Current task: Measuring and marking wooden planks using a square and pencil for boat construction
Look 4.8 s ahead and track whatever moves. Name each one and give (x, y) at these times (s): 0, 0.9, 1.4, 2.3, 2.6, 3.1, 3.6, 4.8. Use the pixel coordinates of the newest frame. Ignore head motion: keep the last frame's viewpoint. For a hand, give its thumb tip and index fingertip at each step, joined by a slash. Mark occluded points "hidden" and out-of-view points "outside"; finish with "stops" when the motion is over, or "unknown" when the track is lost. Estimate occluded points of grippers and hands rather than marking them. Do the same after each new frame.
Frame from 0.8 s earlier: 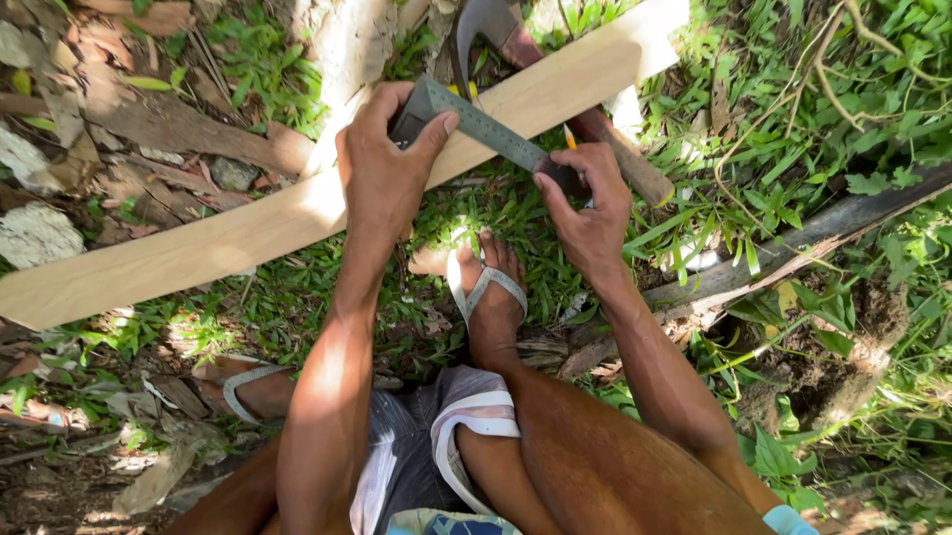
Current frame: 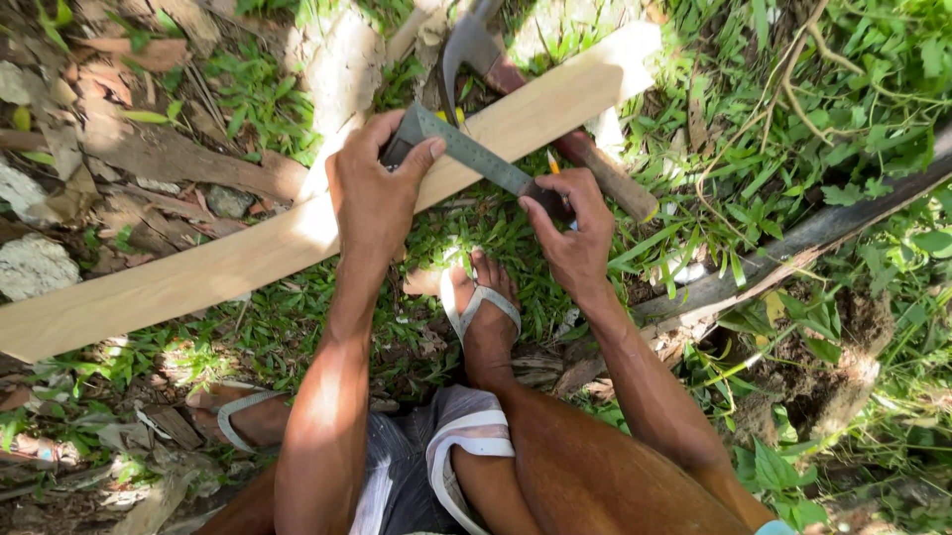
long curved wooden plank: (321, 223) (321, 223) (321, 223) (321, 223) (321, 223) (321, 223) (321, 223) (350, 172)
metal try square: (464, 150) (453, 146) (459, 149) (459, 144) (453, 144) (466, 150) (465, 244) (752, 105)
short yellow pencil: (553, 163) (480, 152) (498, 161) (480, 137) (475, 138) (506, 197) (535, 251) hidden
left hand: (439, 136)/(425, 118) (440, 134)/(416, 114) (439, 140)/(416, 121) (436, 139)/(405, 113) (437, 139)/(407, 114) (440, 135)/(408, 108) (439, 240)/(426, 226) (368, 189)/(356, 123)
right hand: (524, 192)/(537, 180) (487, 159)/(478, 139) (506, 167)/(502, 149) (501, 151)/(493, 147) (495, 152)/(488, 139) (541, 195)/(534, 186) (536, 283)/(526, 261) (688, 200)/(678, 200)

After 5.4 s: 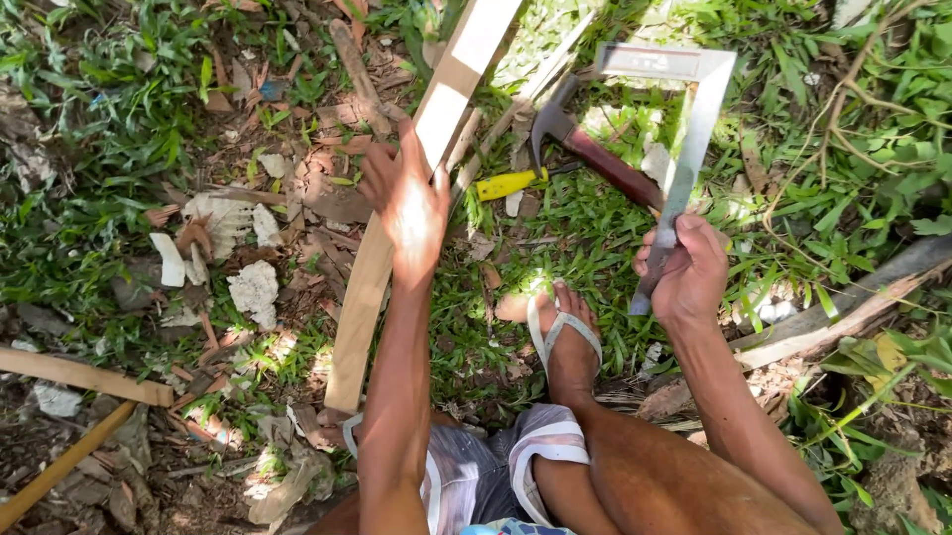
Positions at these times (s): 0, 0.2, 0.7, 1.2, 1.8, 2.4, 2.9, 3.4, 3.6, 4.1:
long curved wooden plank: (402, 186) (398, 200) (416, 172) (416, 172) (416, 172) (416, 172) (416, 172) (407, 171) (382, 166) (264, 269)
metal try square: (696, 137) (655, 140) (660, 142) (634, 139) (625, 137) (536, 116) (469, 108) (539, 85) (560, 30) (392, 94)
short yellow pencil: hidden hidden hidden hidden hidden hidden (514, 173) (573, 155) (597, 115) hidden
left hand: (444, 162)/(410, 115) (454, 124)/(439, 105) (469, 133)/(467, 144) (472, 95)/(469, 102) (463, 83)/(456, 87) (398, 72)/(370, 41) (413, 67)/(438, 30) (442, 173)/(399, 154) (421, 178)/(376, 134) (305, 254)/(233, 251)
right hand: (682, 223)/(677, 226) (655, 220)/(647, 220) (655, 221)/(647, 225) (634, 218)/(628, 223) (628, 211)/(621, 217) (552, 183)/(546, 187) (492, 168)/(491, 167) (550, 139)/(553, 135) (570, 99)/(580, 97) (453, 165)/(456, 162)

